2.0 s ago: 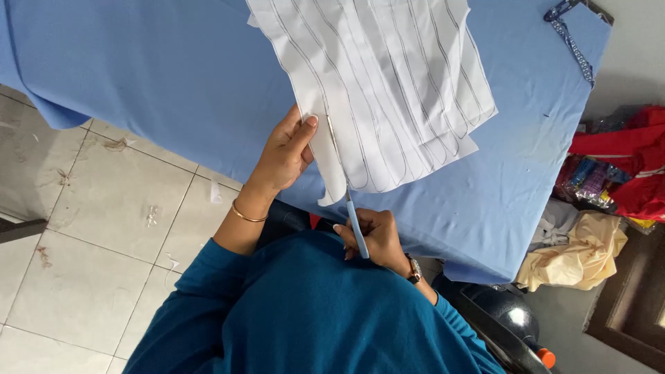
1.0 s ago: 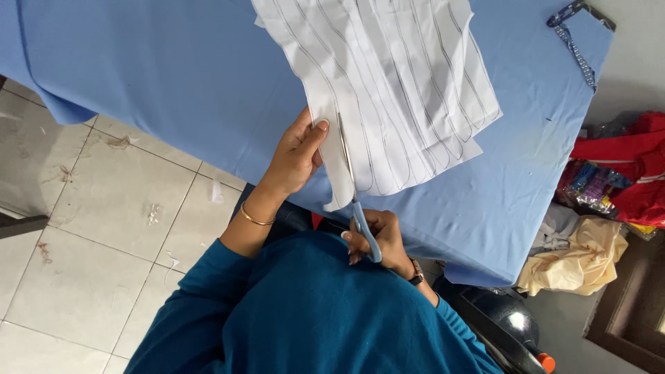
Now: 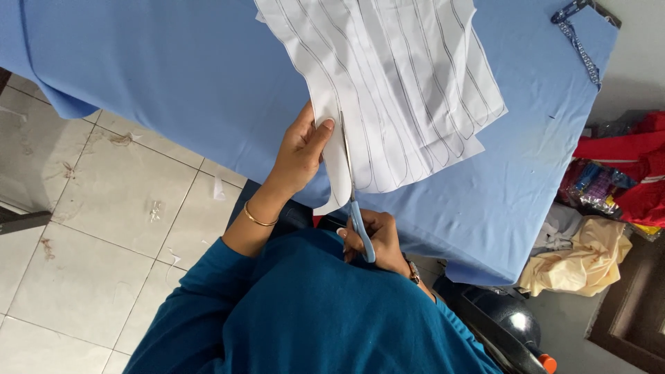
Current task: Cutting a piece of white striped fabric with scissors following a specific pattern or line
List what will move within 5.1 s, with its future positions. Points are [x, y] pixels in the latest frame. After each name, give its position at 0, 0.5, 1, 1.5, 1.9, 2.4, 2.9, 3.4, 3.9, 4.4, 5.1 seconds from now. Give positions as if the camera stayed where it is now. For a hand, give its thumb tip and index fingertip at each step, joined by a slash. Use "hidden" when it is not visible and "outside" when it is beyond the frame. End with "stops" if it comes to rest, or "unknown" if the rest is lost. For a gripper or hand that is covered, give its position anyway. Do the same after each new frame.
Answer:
left hand: [324, 119]/[328, 87] [324, 119]/[326, 86] [324, 118]/[325, 85] [329, 118]/[324, 80] [334, 121]/[329, 80] [336, 119]/[332, 81] [339, 117]/[333, 79] [339, 118]/[331, 77] [342, 119]/[332, 78] [337, 121]/[333, 79] [336, 122]/[331, 85]
right hand: [337, 229]/[347, 240] [335, 230]/[345, 243] [339, 233]/[349, 248] [341, 233]/[350, 244] [347, 236]/[358, 246] [353, 236]/[363, 244] [349, 235]/[359, 245] [347, 234]/[355, 245] [342, 233]/[351, 243] stops

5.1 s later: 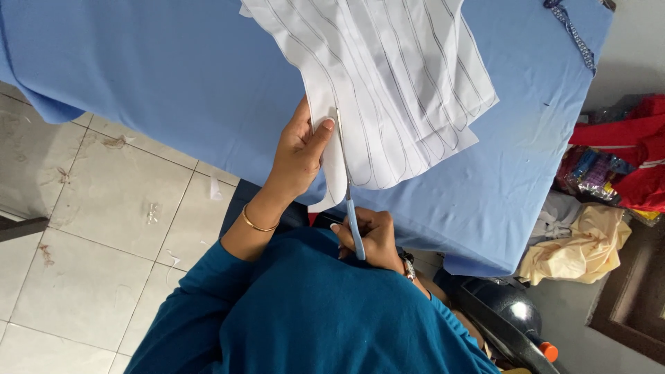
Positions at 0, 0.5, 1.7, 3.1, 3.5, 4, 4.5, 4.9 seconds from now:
white striped fabric: [380, 85] [377, 80] [374, 85] [369, 75] [368, 77] [367, 77] [359, 68] [365, 63]
blue-handled scissors: [348, 189] [342, 183] [337, 178] [338, 168] [336, 170] [334, 168] [326, 168] [332, 176]
left hand: [323, 118]/[318, 81] [323, 114]/[316, 78] [295, 108]/[304, 93] [299, 109]/[310, 92] [300, 111]/[309, 93] [299, 110]/[310, 95] [276, 65]/[280, 41] [270, 60]/[278, 38]
right hand: [332, 226]/[342, 237] [327, 220]/[336, 230] [319, 214]/[330, 224] [324, 209]/[331, 215] [323, 208]/[329, 216] [320, 209]/[321, 214] [314, 207]/[322, 217] [358, 227]/[343, 229]

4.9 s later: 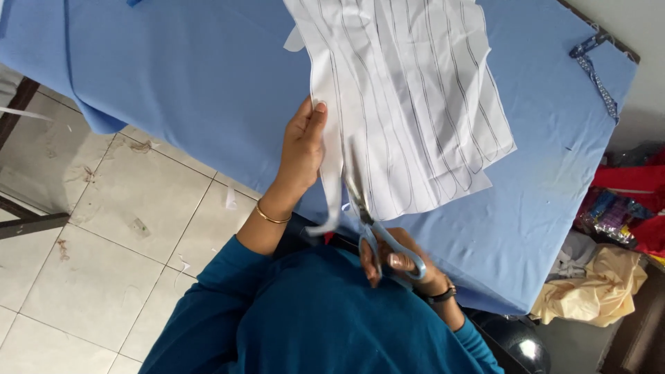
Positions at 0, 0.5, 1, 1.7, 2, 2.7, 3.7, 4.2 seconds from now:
blue-handled scissors: [362, 208] [404, 208] [371, 204] [367, 190] [365, 190] stops
left hand: [314, 97]/[322, 77] [319, 106]/[330, 87] [320, 115]/[327, 101] [333, 120]/[343, 100] [338, 120]/[346, 97] [334, 130]/[342, 110] [330, 135]/[336, 115] [332, 93]/[335, 66]
right hand: [386, 261]/[368, 259] [430, 269]/[405, 256] [385, 258]/[371, 249] [379, 246]/[366, 239] [363, 245]/[361, 238] [352, 233]/[360, 242] [352, 230]/[360, 241] [349, 228]/[357, 238]

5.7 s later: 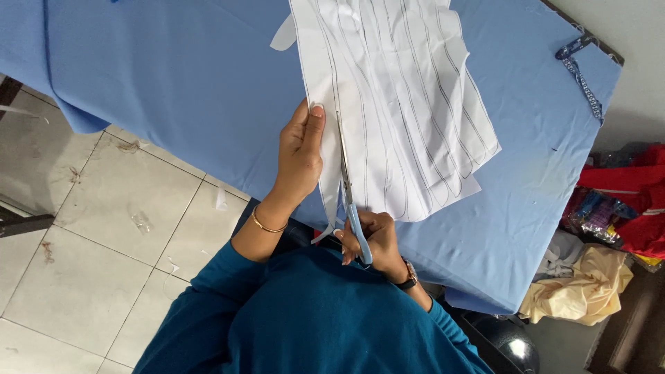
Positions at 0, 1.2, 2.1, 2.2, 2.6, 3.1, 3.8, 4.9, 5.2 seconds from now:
left hand: [315, 106]/[317, 77] [318, 106]/[319, 77] [320, 82]/[317, 51] [320, 73]/[331, 44] [310, 76]/[310, 106] [312, 75]/[326, 92] [323, 74]/[335, 84] [327, 76]/[336, 72] [328, 77]/[338, 68]
right hand: [336, 234]/[344, 241] [333, 228]/[340, 239] [331, 221]/[339, 231] stops

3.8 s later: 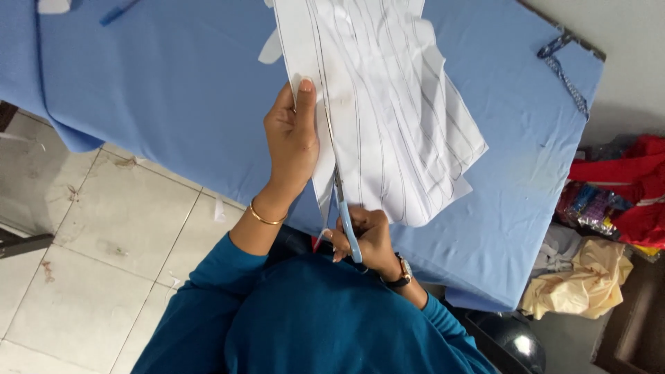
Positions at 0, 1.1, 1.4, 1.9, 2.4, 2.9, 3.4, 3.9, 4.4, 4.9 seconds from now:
left hand: [305, 84]/[318, 93] [309, 86]/[319, 81] [310, 87]/[320, 78] [308, 90]/[316, 74] [312, 90]/[318, 66] [294, 65]/[292, 102] [288, 74]/[290, 111] [292, 83]/[295, 110] [297, 88]/[302, 101] [300, 94]/[307, 95]

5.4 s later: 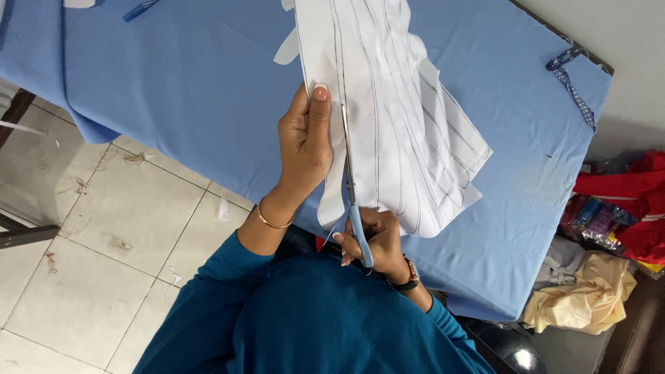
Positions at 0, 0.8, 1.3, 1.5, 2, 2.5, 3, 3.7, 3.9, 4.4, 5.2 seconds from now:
white striped fabric: [389, 118] [389, 120] [392, 120] [388, 122] [385, 122] [384, 123] [381, 123] [379, 125] [380, 125] [376, 122] [373, 126]
left hand: [316, 100]/[326, 91] [319, 109]/[334, 91] [316, 68]/[310, 106] [315, 74]/[313, 112] [315, 78]/[313, 113] [318, 87]/[315, 120] [314, 89]/[311, 122] [309, 102]/[329, 117] [306, 103]/[323, 122] [295, 91]/[314, 94] [293, 68]/[284, 111]

